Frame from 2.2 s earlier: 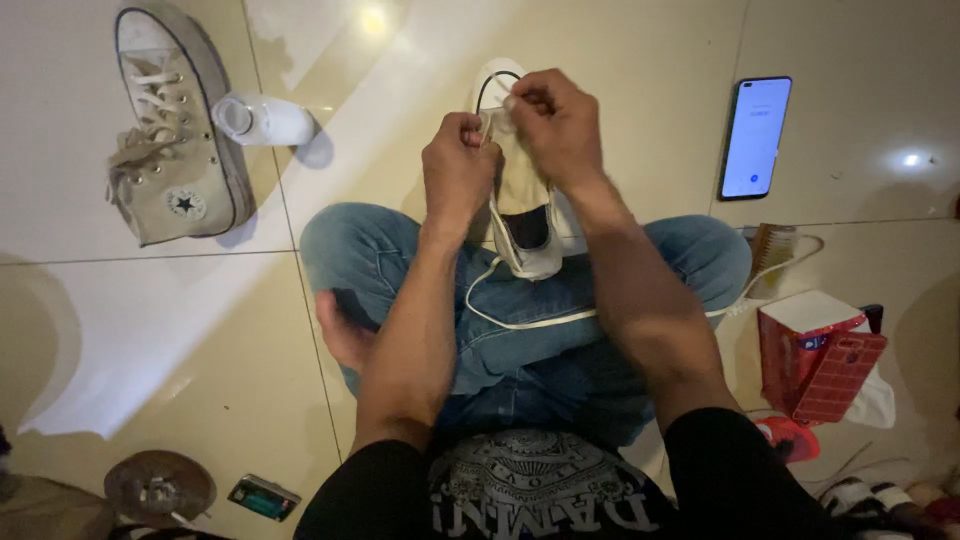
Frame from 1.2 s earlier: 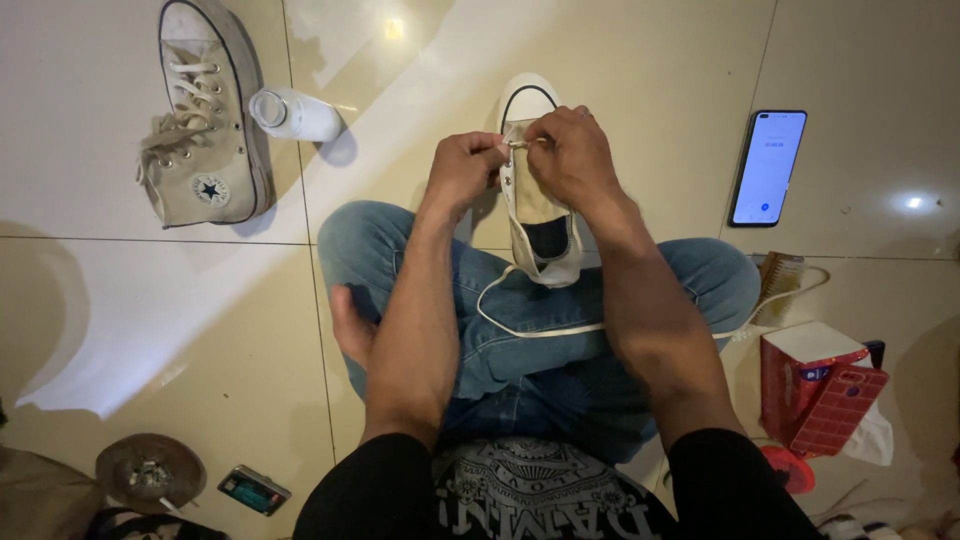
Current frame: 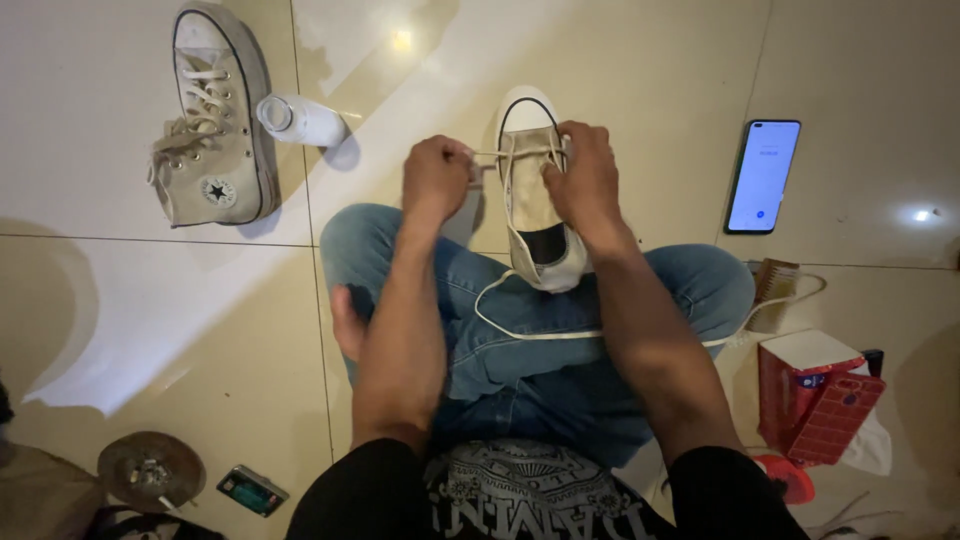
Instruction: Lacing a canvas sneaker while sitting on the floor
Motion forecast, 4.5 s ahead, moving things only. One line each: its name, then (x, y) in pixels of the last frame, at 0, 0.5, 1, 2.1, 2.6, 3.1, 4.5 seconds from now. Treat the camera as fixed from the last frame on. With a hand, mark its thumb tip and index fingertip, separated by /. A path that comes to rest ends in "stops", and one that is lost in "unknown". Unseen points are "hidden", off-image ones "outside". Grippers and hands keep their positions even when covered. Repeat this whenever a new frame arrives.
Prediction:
beige canvas sneaker: (535, 189) (529, 199) (522, 206) (514, 201) (510, 193) (511, 195) (546, 219)
white shoelace: (518, 334) (515, 331) (511, 328) (519, 324) (517, 323) (524, 292) (654, 193)
left hand: (463, 154)/(468, 157) (408, 185)/(415, 189) (375, 198)/(380, 205) (489, 171)/(478, 172) (482, 163)/(486, 149) (478, 166)/(472, 171) (479, 160)/(476, 187)
right hand: (550, 168)/(562, 129) (538, 171)/(550, 142) (535, 176)/(543, 169) (532, 155)/(547, 169) (530, 150)/(536, 152) (561, 153)/(566, 150) (916, 270)/(922, 288)

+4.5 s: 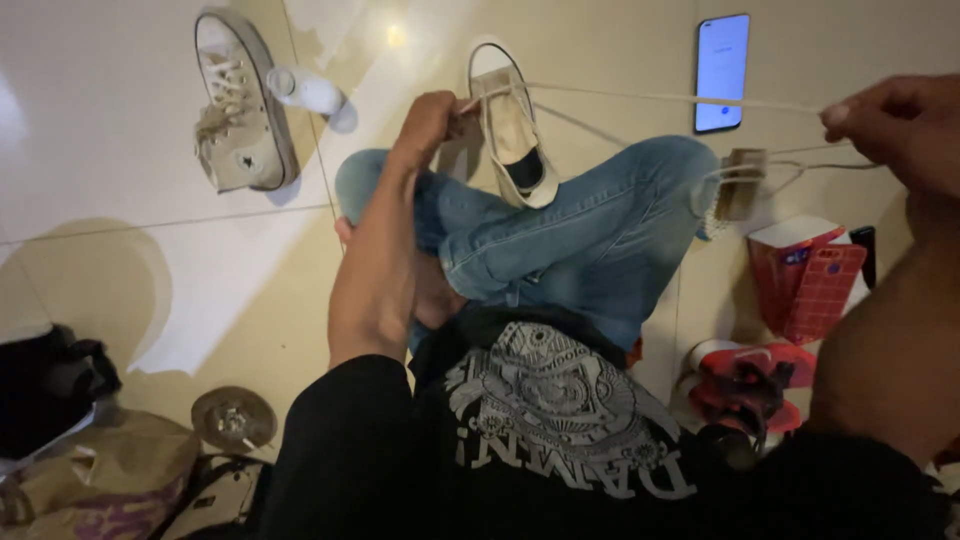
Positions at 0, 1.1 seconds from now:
white shoelace: (600, 91) (522, 85)
left hand: (456, 99)/(457, 123) (358, 113)/(364, 115)
right hand: (822, 105)/(832, 121) (704, 86)/(718, 112)

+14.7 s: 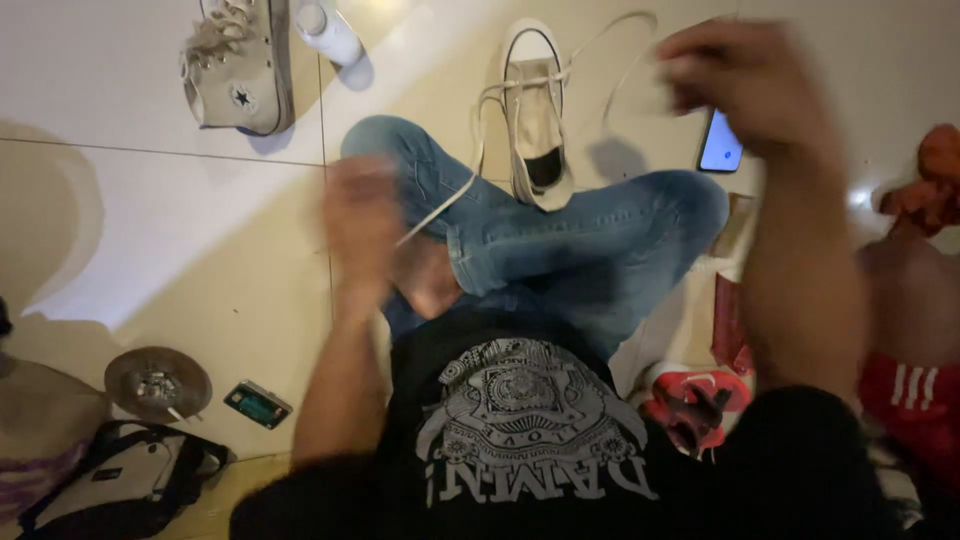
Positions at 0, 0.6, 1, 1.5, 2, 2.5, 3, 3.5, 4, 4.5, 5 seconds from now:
white shoelace: (510, 85) (518, 120) (518, 123) (522, 121) (515, 120) (509, 116) (508, 115) (486, 117) (483, 119) (483, 129) (508, 108)
left hand: (381, 182)/(360, 168) (518, 133)/(524, 120) (520, 133)/(523, 117) (517, 116)/(522, 113) (472, 114)/(481, 113) (394, 110)/(407, 109) (312, 129)/(322, 124) (252, 150)/(259, 149) (63, 305)/(76, 303) (65, 314)/(69, 305) (489, 107)/(485, 112)
right hand: (677, 68)/(674, 54) (540, 110)/(532, 109) (534, 111)/(529, 113) (537, 105)/(530, 95) (562, 97)/(550, 92) (612, 99)/(607, 98) (635, 88)/(629, 92) (598, 71)/(582, 70) (531, 96)/(520, 99) (535, 96)/(517, 97) (533, 91)/(525, 93)

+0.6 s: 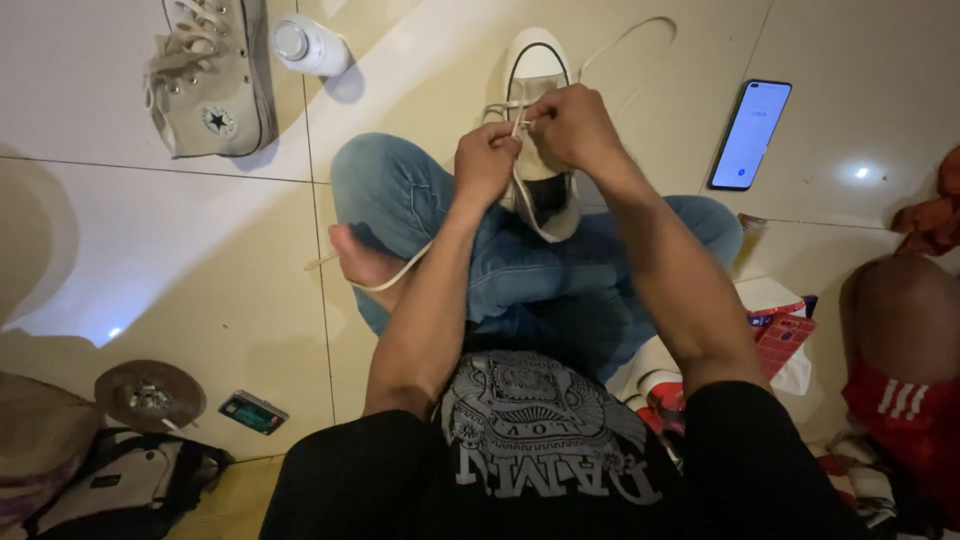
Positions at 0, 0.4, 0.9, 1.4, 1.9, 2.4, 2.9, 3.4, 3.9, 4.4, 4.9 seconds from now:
beige canvas sneaker: (540, 144) (536, 147) (536, 147) (535, 144) (535, 144) (535, 144) (535, 144) (525, 152) (524, 152) (518, 145) (515, 145)
white shoelace: (513, 114) (513, 116) (517, 115) (510, 117) (503, 116) (502, 122) (478, 126) (474, 134) (475, 126) (503, 102) (482, 117)
left hand: (513, 143)/(520, 127) (514, 142)/(518, 123) (512, 125)/(517, 119) (463, 125)/(473, 123) (375, 132)/(389, 129) (283, 163)/(294, 156) (213, 199)/(222, 195) (17, 367)/(33, 362) (25, 362)/(29, 350) (481, 119)/(477, 121) (448, 168)/(432, 136)
right hand: (537, 119)/(528, 116) (530, 118)/(525, 118) (534, 115)/(527, 104) (561, 110)/(548, 104) (616, 118)/(611, 115) (641, 117)/(634, 119) (602, 96)/(584, 90) (527, 112)/(515, 114) (531, 112)/(512, 109) (530, 102)/(520, 103) (512, 90)/(495, 81)

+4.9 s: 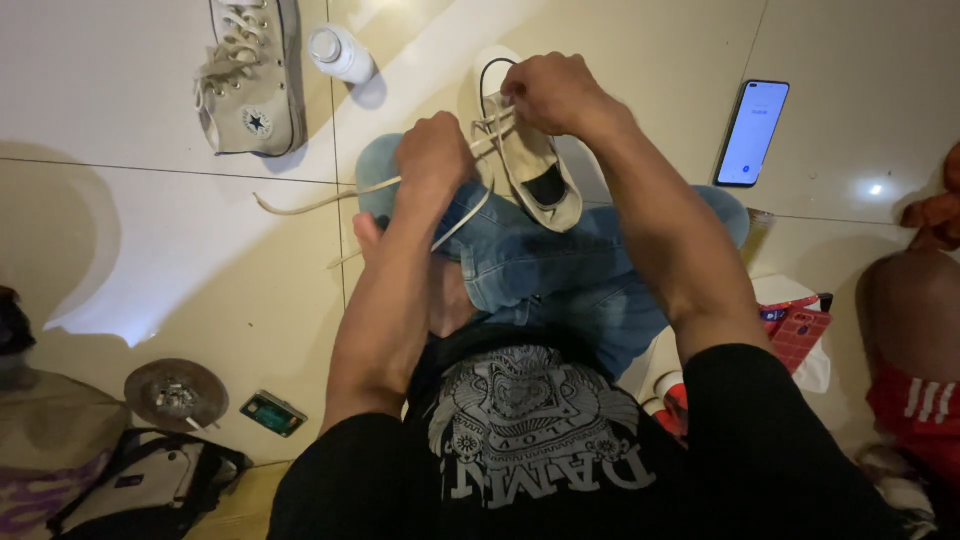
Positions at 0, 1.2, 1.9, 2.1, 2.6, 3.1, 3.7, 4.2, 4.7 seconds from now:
white shoelace: (495, 132) (487, 141) (468, 157) (464, 167) (473, 150) (495, 127) (493, 139) (486, 138) (485, 135)
left hand: (465, 172)/(450, 145) (418, 206)/(419, 206) (286, 297)/(287, 271) (232, 348)/(231, 343) (243, 286)/(226, 269) (486, 123)/(473, 119) (469, 102)/(477, 100) (419, 96)/(415, 79) (327, 94)/(323, 72)
right hand: (524, 100)/(507, 93) (544, 149)/(541, 116) (550, 148)/(547, 120) (549, 149)/(549, 123) (546, 153)/(549, 127) (549, 176)/(556, 145) (556, 176)/(554, 152) (554, 173)/(551, 159) (561, 179)/(552, 157)

